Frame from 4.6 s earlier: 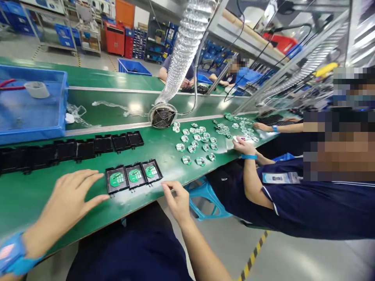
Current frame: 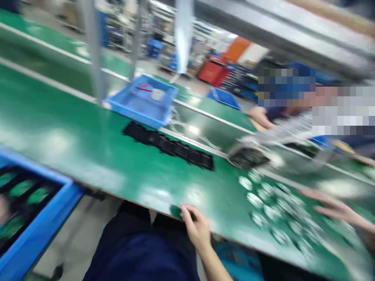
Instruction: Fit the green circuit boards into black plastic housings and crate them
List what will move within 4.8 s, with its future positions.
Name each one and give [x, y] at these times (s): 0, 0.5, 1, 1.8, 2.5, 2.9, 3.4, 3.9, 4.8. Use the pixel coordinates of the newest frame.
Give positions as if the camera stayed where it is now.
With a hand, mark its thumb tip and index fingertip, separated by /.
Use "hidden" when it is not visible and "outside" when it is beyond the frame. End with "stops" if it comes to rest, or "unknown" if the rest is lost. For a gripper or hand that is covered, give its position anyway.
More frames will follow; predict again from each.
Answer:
row of black plastic housings: [168, 145] [168, 145] [168, 145] [172, 149] [166, 163] stops
green circuit board: [259, 220] [259, 220] [259, 220] [259, 220] [259, 220] [259, 220] [262, 218] [241, 205] [218, 179]
right hand: [184, 209]/[180, 209] [229, 221]/[215, 223] [256, 218]/[249, 216] [201, 171]/[198, 166] [287, 238]/[279, 232] [278, 229]/[271, 227] [283, 223]/[272, 227] [249, 201]/[236, 203] [240, 211]/[238, 208]

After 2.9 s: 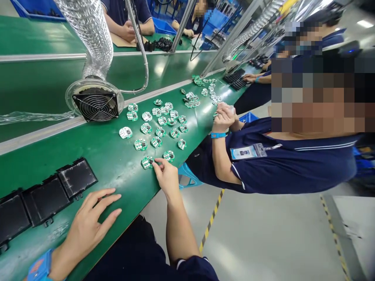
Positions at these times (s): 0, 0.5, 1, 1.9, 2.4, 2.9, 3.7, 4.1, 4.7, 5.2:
green circuit board: [147, 162] [140, 168] [90, 218] [84, 175] [81, 175] [82, 175] [81, 174] [80, 177] stops
green circuit board: hidden hidden hidden hidden hidden [148, 163] [148, 163] [148, 163] [146, 162] [123, 185]
left hand: [116, 210]/[119, 198] [107, 203]/[110, 194] [74, 216]/[75, 208] [80, 169]/[77, 172] [83, 173]/[77, 171] [84, 195]/[81, 176] [81, 193]/[83, 178] [82, 200]/[85, 180] [135, 177]/[135, 166] [114, 184]/[115, 177]
right hand: [154, 162]/[153, 161] [146, 168]/[147, 172] [79, 221]/[83, 224] [109, 206]/[104, 207] [110, 206]/[104, 206] [87, 192]/[89, 173] [87, 190]/[79, 175] [111, 186]/[104, 174] [153, 161]/[153, 163] [121, 185]/[122, 192]

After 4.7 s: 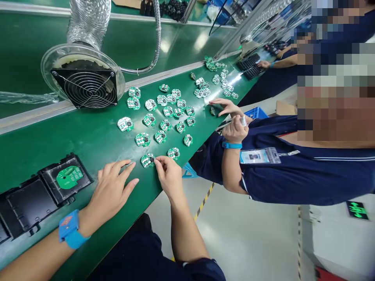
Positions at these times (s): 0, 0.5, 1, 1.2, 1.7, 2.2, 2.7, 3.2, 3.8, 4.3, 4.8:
green circuit board: [148, 160] [123, 194] [11, 220] [28, 208] [39, 199] [36, 199] stops
green circuit board: [125, 123] [125, 123] [125, 123] [125, 123] [125, 123] [125, 123] [125, 123] [125, 123] [121, 127] outside outside
left hand: [135, 179]/[136, 164] [111, 193]/[113, 186] [3, 221]/outside [16, 209]/[13, 206] [36, 196]/[32, 198] [37, 228]/[32, 207] [37, 231]/[41, 207] unknown
right hand: [157, 160]/[155, 160] [120, 195]/[122, 199] [86, 215]/[80, 216] [92, 213]/[86, 216] [92, 215]/[84, 218] [38, 232]/[46, 203] [32, 231]/[41, 201] [120, 130]/[121, 128] [131, 124]/[133, 127] [19, 233]/[37, 238] outside

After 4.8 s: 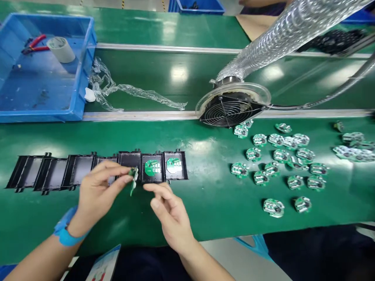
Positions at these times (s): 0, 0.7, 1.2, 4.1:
green circuit board: [134, 180] [132, 165] [131, 164] [134, 164]
green circuit board: [240, 169] [240, 169] [240, 169] [261, 166]
left hand: [129, 176]/[132, 172] [128, 164]/[128, 161] [127, 173]/[125, 165] [138, 197]/[143, 191]
right hand: [153, 199]/[145, 191] [172, 200]/[168, 190] [140, 191]/[143, 177] [279, 171]/[270, 176]

